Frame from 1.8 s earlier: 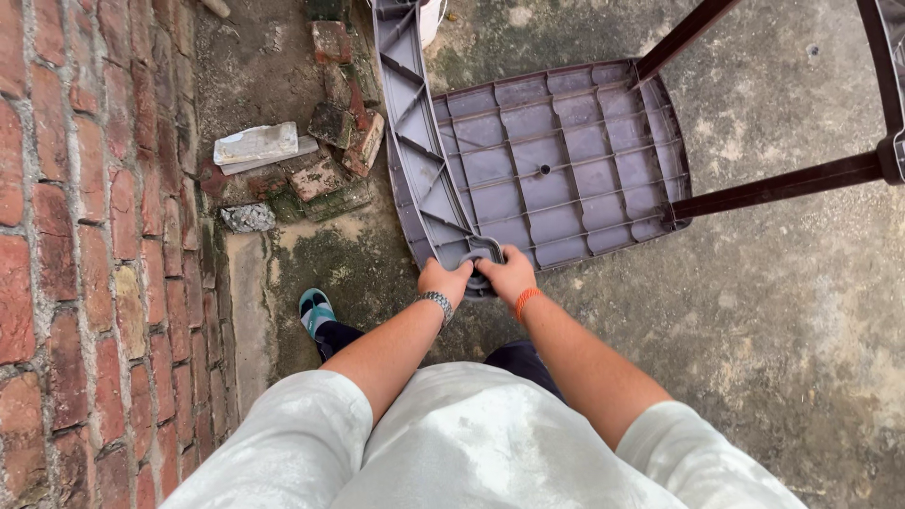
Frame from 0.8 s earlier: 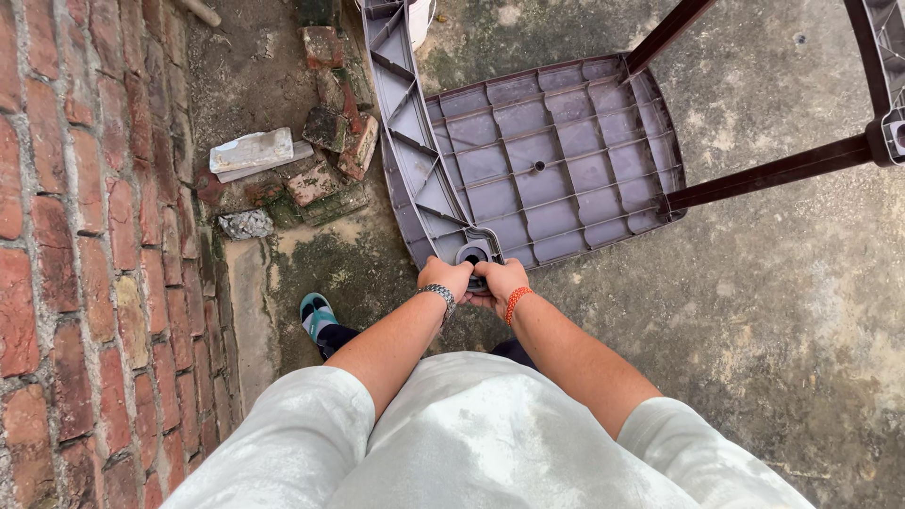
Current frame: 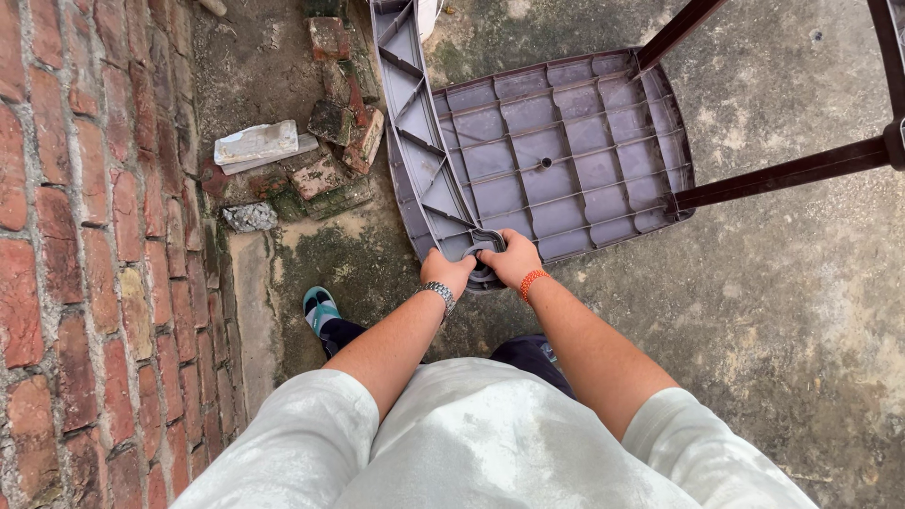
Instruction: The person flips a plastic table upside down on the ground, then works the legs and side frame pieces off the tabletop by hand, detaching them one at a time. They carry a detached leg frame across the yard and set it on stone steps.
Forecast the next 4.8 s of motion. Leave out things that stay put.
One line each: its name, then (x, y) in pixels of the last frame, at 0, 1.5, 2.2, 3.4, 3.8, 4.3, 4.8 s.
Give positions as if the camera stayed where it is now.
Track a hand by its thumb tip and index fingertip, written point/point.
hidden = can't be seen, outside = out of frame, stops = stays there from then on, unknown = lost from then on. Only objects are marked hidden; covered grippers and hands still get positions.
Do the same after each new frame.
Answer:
right hand: (479, 254)/(487, 241) (479, 268)/(493, 268) (478, 268)/(495, 267) (478, 251)/(490, 242) (483, 265)/(492, 263) stops

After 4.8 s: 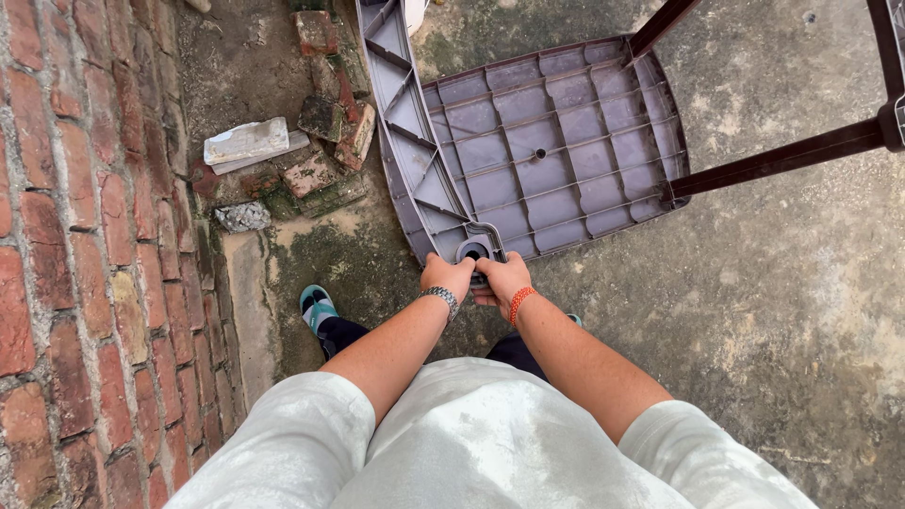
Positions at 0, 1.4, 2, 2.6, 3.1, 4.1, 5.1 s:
left hand: (469, 260)/(439, 262) (453, 230)/(441, 254) (472, 266)/(447, 265) (469, 268)/(439, 266) (467, 265)/(443, 265) (470, 252)/(439, 255) (467, 253)/(437, 250)
right hand: (477, 260)/(491, 258) (481, 223)/(498, 247) (480, 265)/(487, 258) (473, 266)/(489, 253) (474, 264)/(490, 252) (475, 247)/(488, 233) (482, 249)/(493, 229)

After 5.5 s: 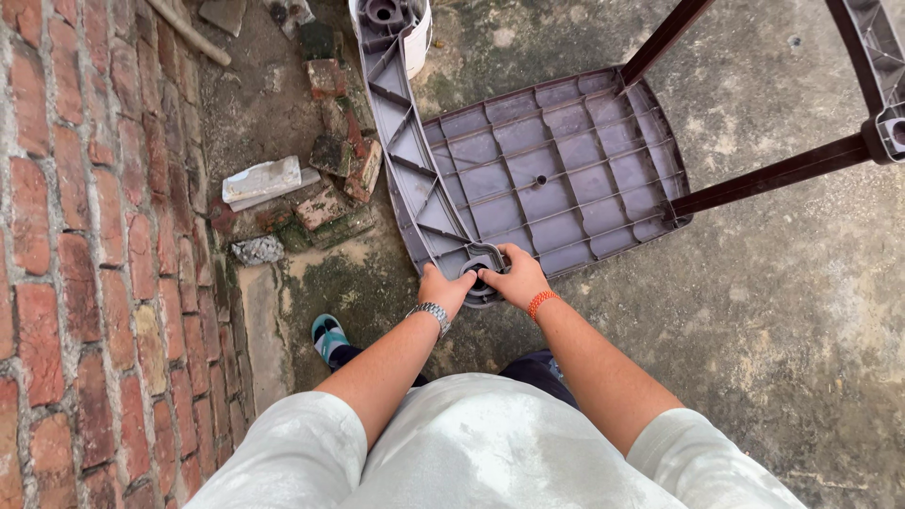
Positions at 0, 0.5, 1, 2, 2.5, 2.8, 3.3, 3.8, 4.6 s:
curved ribbed plastic table side frame piece: (406, 153) (400, 139) (387, 136) stops
left hand: (473, 271)/(436, 267) (464, 253)/(433, 204) (499, 241)/(461, 198) (621, 335)/(601, 282) (819, 338)/(816, 284) outside outside outside outside
right hand: (481, 274)/(493, 252) (470, 255)/(485, 214) (519, 242)/(520, 198) (642, 344)/(661, 297) (845, 343)/(898, 297) outside outside outside outside

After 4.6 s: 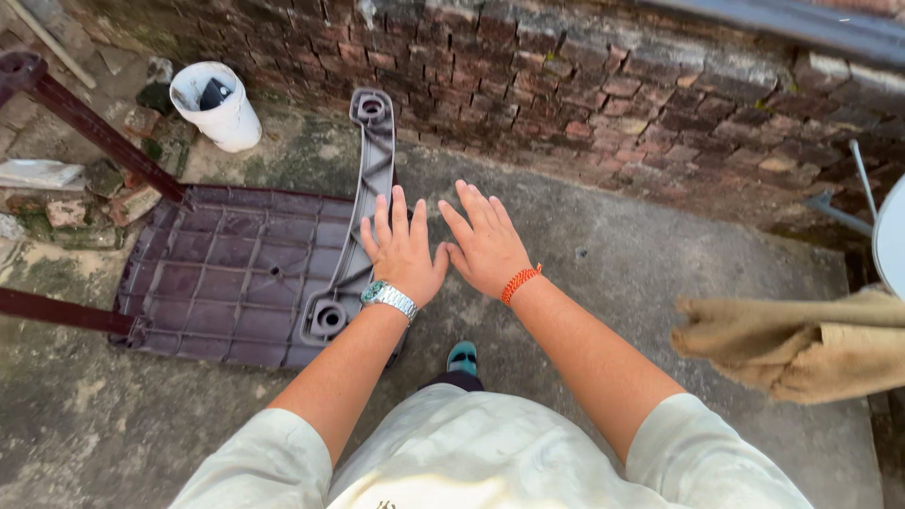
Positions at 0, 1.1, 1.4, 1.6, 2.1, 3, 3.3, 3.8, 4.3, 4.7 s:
left hand: (442, 250)/(419, 202) (440, 120)/(397, 92) (418, 128)/(372, 100) (405, 129)/(360, 104) (391, 151)/(349, 134) (399, 201)/(346, 180) (406, 241)/(358, 216) (429, 211)/(368, 208) (356, 128)/(308, 123) (301, 78)/(253, 75)
right hand: (451, 247)/(445, 203) (448, 98)/(417, 65) (419, 101)/(380, 77) (402, 102)/(360, 84) (406, 122)/(356, 124) (406, 170)/(349, 171) (419, 208)/(362, 207) (420, 187)/(368, 191) (339, 103)/(297, 90) (291, 57)/(247, 37)

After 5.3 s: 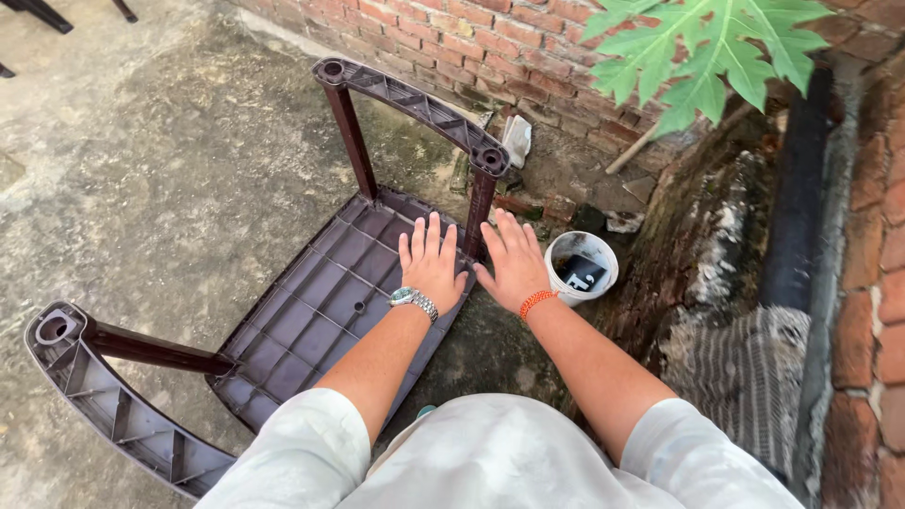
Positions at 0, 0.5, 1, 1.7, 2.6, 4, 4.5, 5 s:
curved ribbed plastic table side frame piece: (416, 106) (416, 106) (416, 106) (416, 106) (438, 95) (429, 106) (428, 112) (427, 115)
left hand: (462, 277)/(450, 226) (485, 230)/(463, 188) (497, 206)/(470, 172) (482, 194)/(454, 165) (498, 201)/(465, 198) (483, 194)/(468, 206) (485, 203)/(464, 216) (484, 205)/(463, 220)
right hand: (478, 270)/(487, 227) (499, 211)/(498, 174) (503, 195)/(494, 162) (489, 185)/(477, 159) (498, 184)/(503, 167) (489, 190)/(495, 190) (491, 195)/(497, 195) (490, 198)/(500, 199)

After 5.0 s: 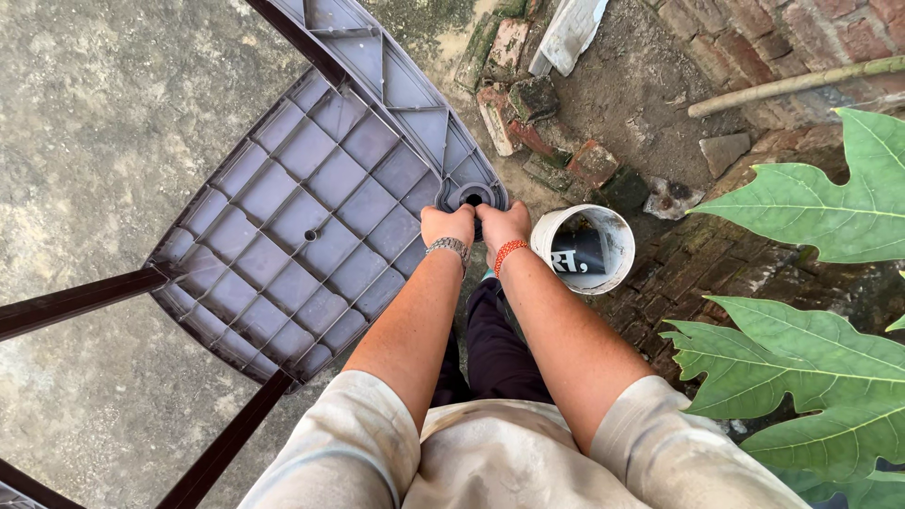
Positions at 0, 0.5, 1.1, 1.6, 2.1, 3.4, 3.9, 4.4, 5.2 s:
curved ribbed plastic table side frame piece: (379, 78) (378, 72) (381, 67) (354, 46) stops
left hand: (468, 206)/(436, 211) (470, 198)/(439, 196) (472, 193)/(438, 183) (470, 196)/(435, 187) (469, 193)/(435, 192) (470, 205)/(455, 212) (471, 204)/(454, 213) (469, 194)/(438, 185) (467, 196)/(437, 186)
right hand: (477, 205)/(494, 200) (483, 197)/(497, 189) (479, 189)/(497, 180) (472, 191)/(492, 182) (475, 192)/(495, 180) (475, 204)/(492, 197) (478, 204)/(494, 198) (481, 192)/(492, 183) (479, 193)/(490, 184)

